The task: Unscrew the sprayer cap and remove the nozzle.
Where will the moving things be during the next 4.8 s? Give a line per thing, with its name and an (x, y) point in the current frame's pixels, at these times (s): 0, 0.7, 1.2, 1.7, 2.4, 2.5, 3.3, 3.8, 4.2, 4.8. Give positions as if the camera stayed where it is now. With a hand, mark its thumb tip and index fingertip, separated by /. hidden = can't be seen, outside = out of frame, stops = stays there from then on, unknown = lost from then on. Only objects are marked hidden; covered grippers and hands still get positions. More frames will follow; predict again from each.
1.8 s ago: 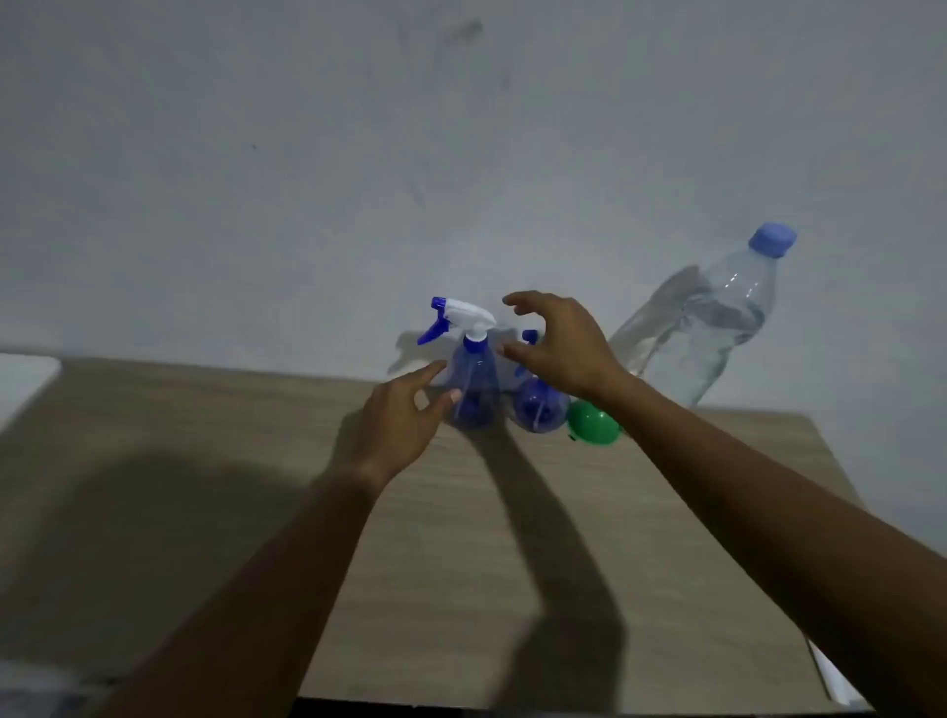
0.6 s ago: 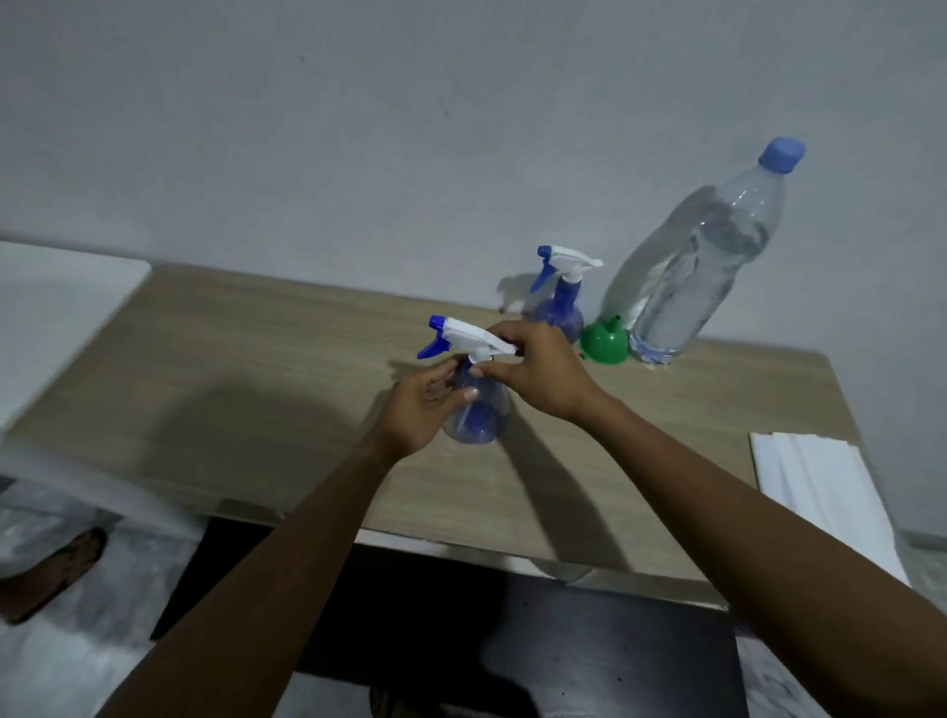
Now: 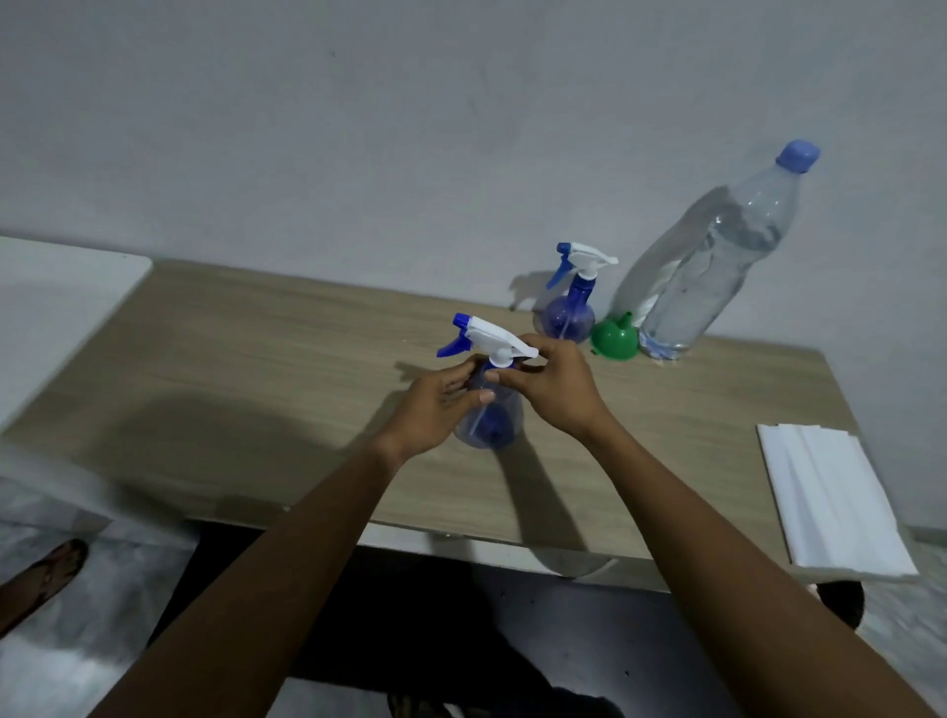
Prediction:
white and blue trigger spray nozzle: (490, 340) (474, 334) (476, 330) (477, 328) (476, 327) (476, 327) (475, 328) (478, 326) (485, 297) (610, 195)
right hand: (487, 377)/(495, 359) (461, 368)/(485, 358) (474, 372)/(479, 352) (491, 371)/(482, 359) (488, 366)/(481, 353) (485, 366)/(480, 351) (485, 370)/(479, 345) (484, 369)/(479, 353) (493, 344)/(487, 327) (591, 253)/(599, 235)

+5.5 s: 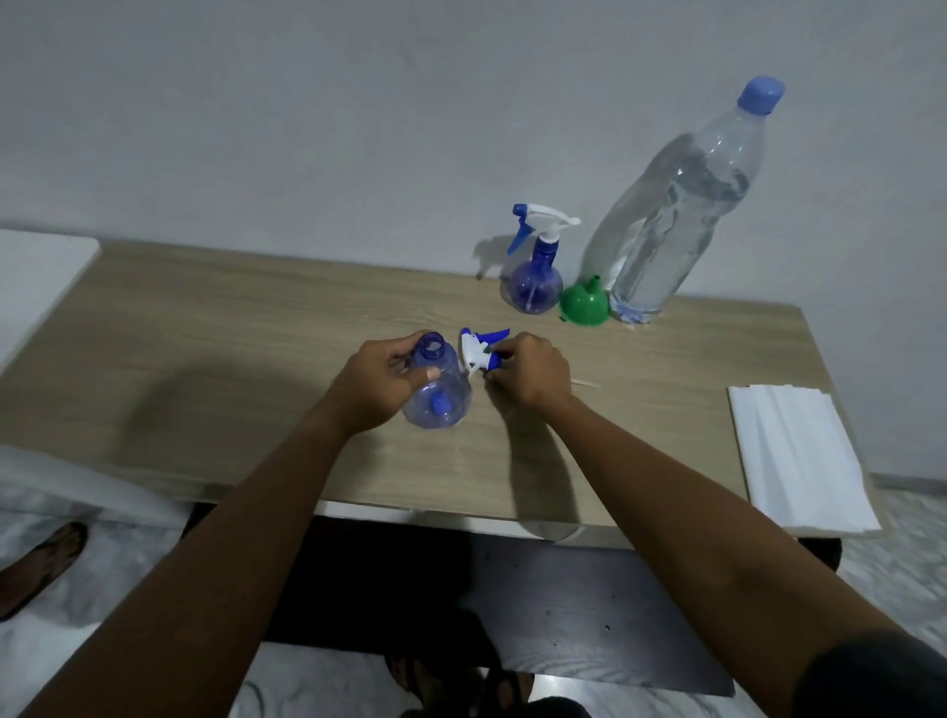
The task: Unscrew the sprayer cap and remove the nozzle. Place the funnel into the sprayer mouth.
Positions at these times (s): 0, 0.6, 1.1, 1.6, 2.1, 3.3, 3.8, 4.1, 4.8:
translucent blue spray bottle body: (435, 388) (470, 404) (478, 400) (466, 404) (457, 405) (454, 413) (455, 410) (456, 409) (473, 403)
green plastic funnel: (584, 303) (584, 298) (572, 321) (545, 305) (528, 307) (461, 341) stops
left hand: (432, 376)/(437, 342) (475, 391)/(488, 358) (479, 388)/(489, 356) (468, 391)/(481, 357) (453, 394)/(462, 355) (461, 391)/(462, 372) (468, 388)/(465, 365) (464, 385)/(465, 364) (542, 429)/(518, 438)
right hand: (495, 376)/(490, 361) (568, 297)/(591, 283) (585, 305)/(591, 300) (548, 344)/(570, 346) (502, 353)/(528, 290) (460, 387)/(477, 306) (461, 386)/(475, 306) (463, 381)/(479, 307) (598, 367)/(611, 323)

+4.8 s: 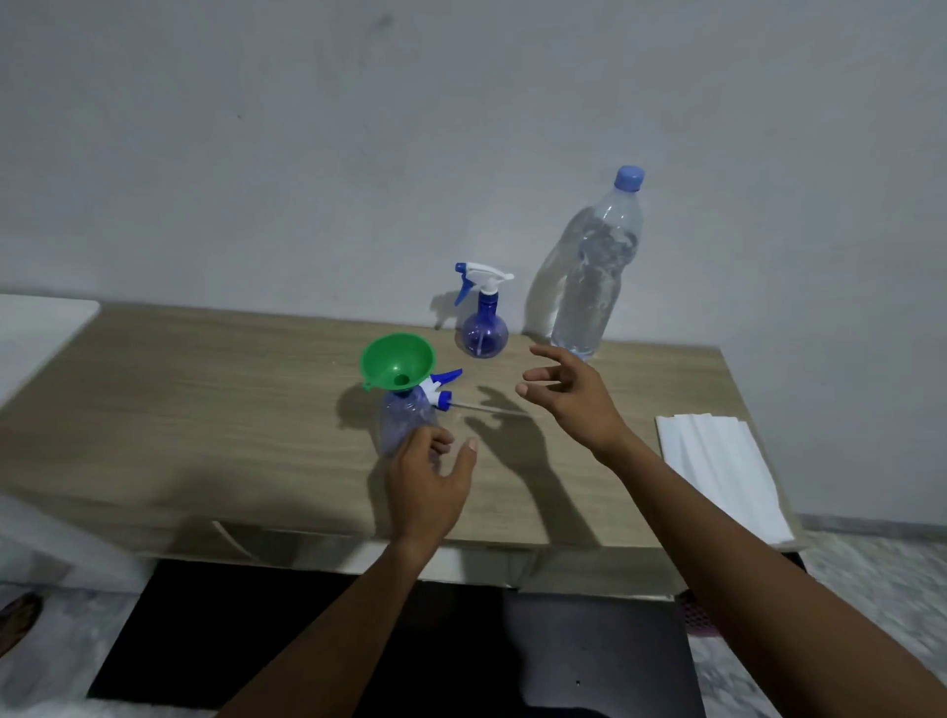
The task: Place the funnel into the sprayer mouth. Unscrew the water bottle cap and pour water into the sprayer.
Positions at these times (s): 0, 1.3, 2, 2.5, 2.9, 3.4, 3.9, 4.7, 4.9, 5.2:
large clear plastic water bottle: (596, 272) (612, 313) (552, 380) (549, 382) (548, 384) (551, 383) (551, 383) (550, 383) stops
light blue bottle cap: (629, 178) (654, 211) (580, 261) (579, 269) (580, 273) (579, 270) (578, 268) (573, 270) (580, 250) (623, 286)
left hand: (471, 443)/(450, 451) (658, 279)/(620, 246) (595, 340)/(564, 280) (580, 338)/(567, 292) (579, 340)/(567, 292) (585, 338)/(570, 291) (587, 337)/(567, 290) (580, 337)/(566, 293) (586, 338)/(570, 293) (583, 340)/(562, 297)
right hand: (517, 388)/(530, 352) (639, 224)/(651, 213) (563, 272)/(577, 262) (561, 288)/(579, 276) (573, 288)/(570, 264) (579, 282)/(569, 272) (574, 279)/(569, 270) (580, 278)/(570, 264) (590, 257)/(573, 248) (623, 295)/(623, 282)

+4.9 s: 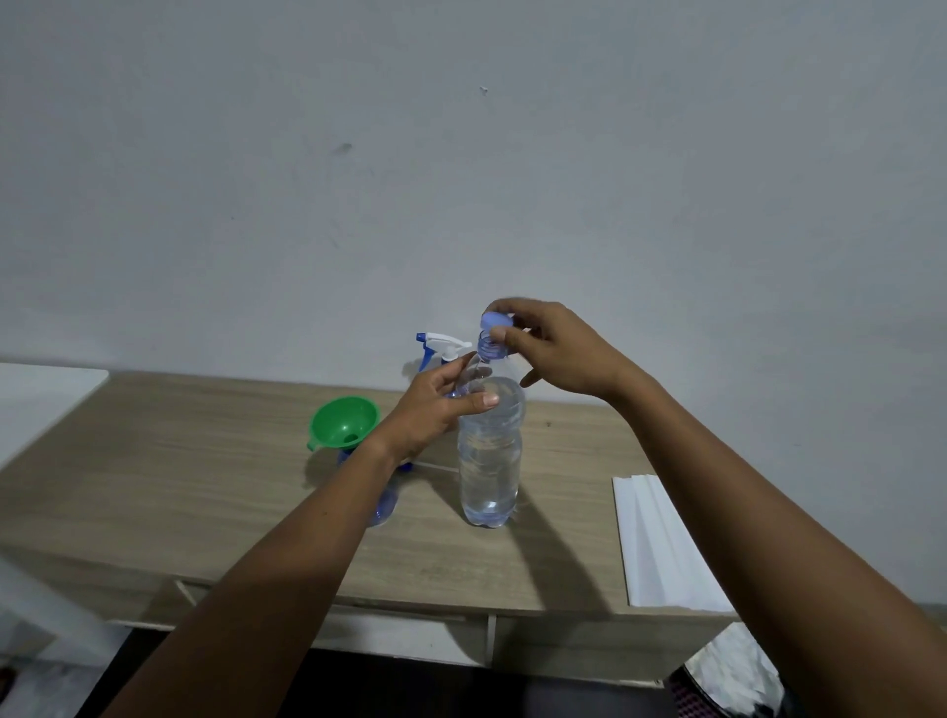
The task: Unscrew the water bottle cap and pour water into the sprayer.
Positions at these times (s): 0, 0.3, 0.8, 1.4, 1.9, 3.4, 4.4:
translucent blue spray bottle body: (379, 497) (379, 497) (379, 497) (379, 497) (379, 497) (342, 494) (348, 494)
large clear plastic water bottle: (490, 441) (491, 435) (492, 430) (489, 430) (452, 444) (443, 496) (470, 511)
light blue bottle cap: (496, 321) (547, 353) (536, 532) (524, 532) stops
left hand: (499, 398)/(493, 358) (499, 399)/(489, 362) (499, 401)/(485, 363) (457, 426)/(448, 395) (356, 495)/(325, 473) (360, 474)/(358, 467) (364, 473)/(363, 462)
right hand: (494, 327)/(484, 320) (538, 360)/(541, 348) (532, 539)/(537, 535) (455, 453)/(520, 375) (416, 460)/(486, 398) (414, 480)/(398, 425) (419, 498)/(412, 447)

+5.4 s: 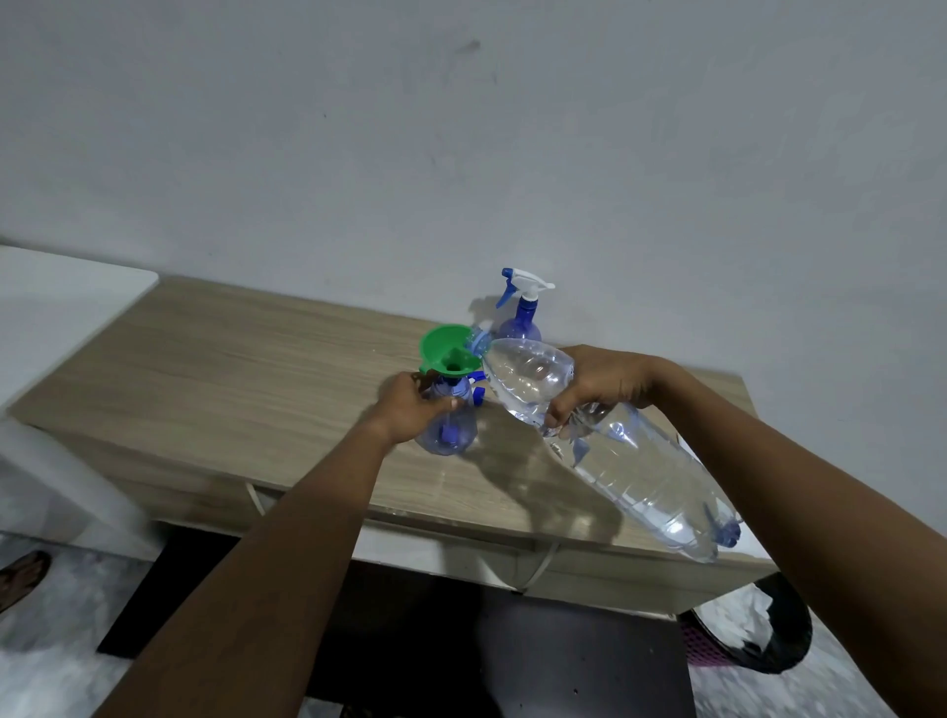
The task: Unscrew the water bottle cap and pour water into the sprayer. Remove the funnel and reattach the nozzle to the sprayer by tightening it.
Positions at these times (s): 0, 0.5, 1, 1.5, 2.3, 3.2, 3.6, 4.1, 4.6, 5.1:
translucent blue spray bottle body: (448, 422) (448, 422) (449, 422) (448, 423) (450, 421) (450, 422) (439, 442) (406, 409) (395, 400) (398, 396)
green plastic funnel: (450, 351) (450, 351) (450, 351) (450, 351) (450, 351) (450, 351) (447, 374) (470, 345) (467, 425) (463, 427)
large clear plastic water bottle: (607, 447) (611, 448) (612, 450) (612, 448) (576, 402) (593, 357) stops
left hand: (461, 403)/(449, 393) (463, 401)/(450, 392) (463, 403)/(453, 391) (460, 402)/(452, 390) (458, 403)/(452, 389) (452, 412)/(456, 390) (446, 425)/(448, 407) (416, 404)/(420, 371) (411, 396)/(413, 361) (410, 396)/(414, 362)
right hand: (549, 428)/(536, 396) (549, 428)/(533, 392) (550, 429)/(534, 400) (550, 428)/(533, 396) (546, 390)/(545, 340) (566, 371)/(631, 364) (440, 421)/(472, 348) (457, 376)/(487, 337) (460, 457)/(472, 402) (456, 384)/(471, 380)

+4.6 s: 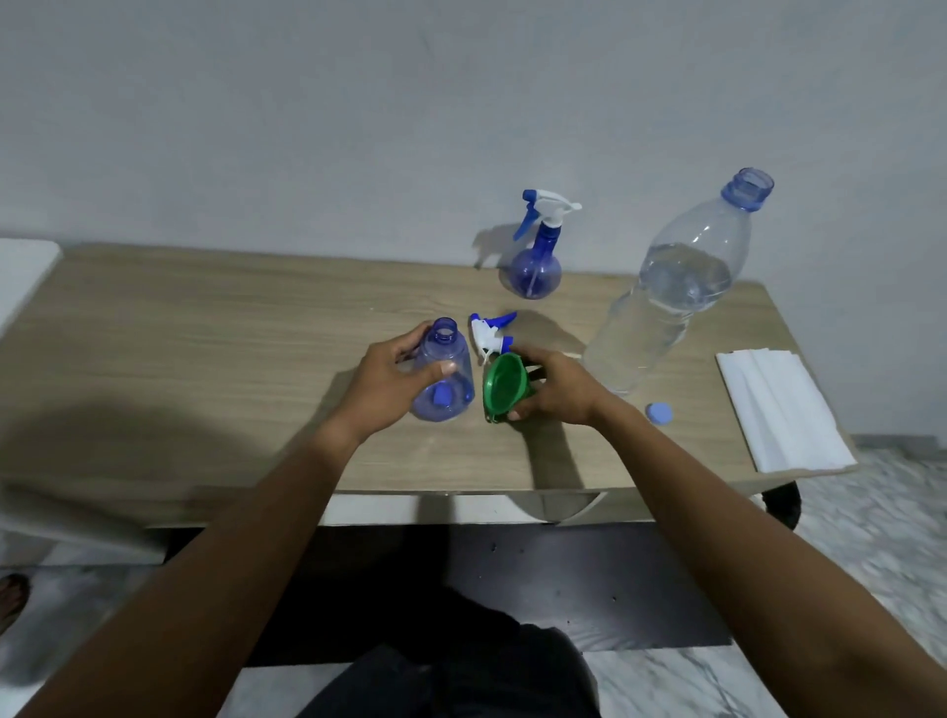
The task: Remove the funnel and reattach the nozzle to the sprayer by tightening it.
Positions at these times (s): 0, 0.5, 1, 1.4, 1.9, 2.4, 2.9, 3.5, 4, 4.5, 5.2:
white and blue trigger spray nozzle: (488, 335) (486, 335) (481, 326) (492, 220) (485, 119) (441, 274) (441, 295) (441, 291) (446, 289) (457, 290) (458, 291)
right hand: (510, 423)/(507, 357) (486, 340)/(498, 331) (480, 350)/(489, 339) (485, 251)/(474, 239) (479, 176)/(481, 159) (447, 308)/(444, 295) (440, 333)/(441, 320) (441, 334)/(439, 322) (443, 337)/(445, 315) (438, 349)/(447, 313) (443, 338)/(463, 321)

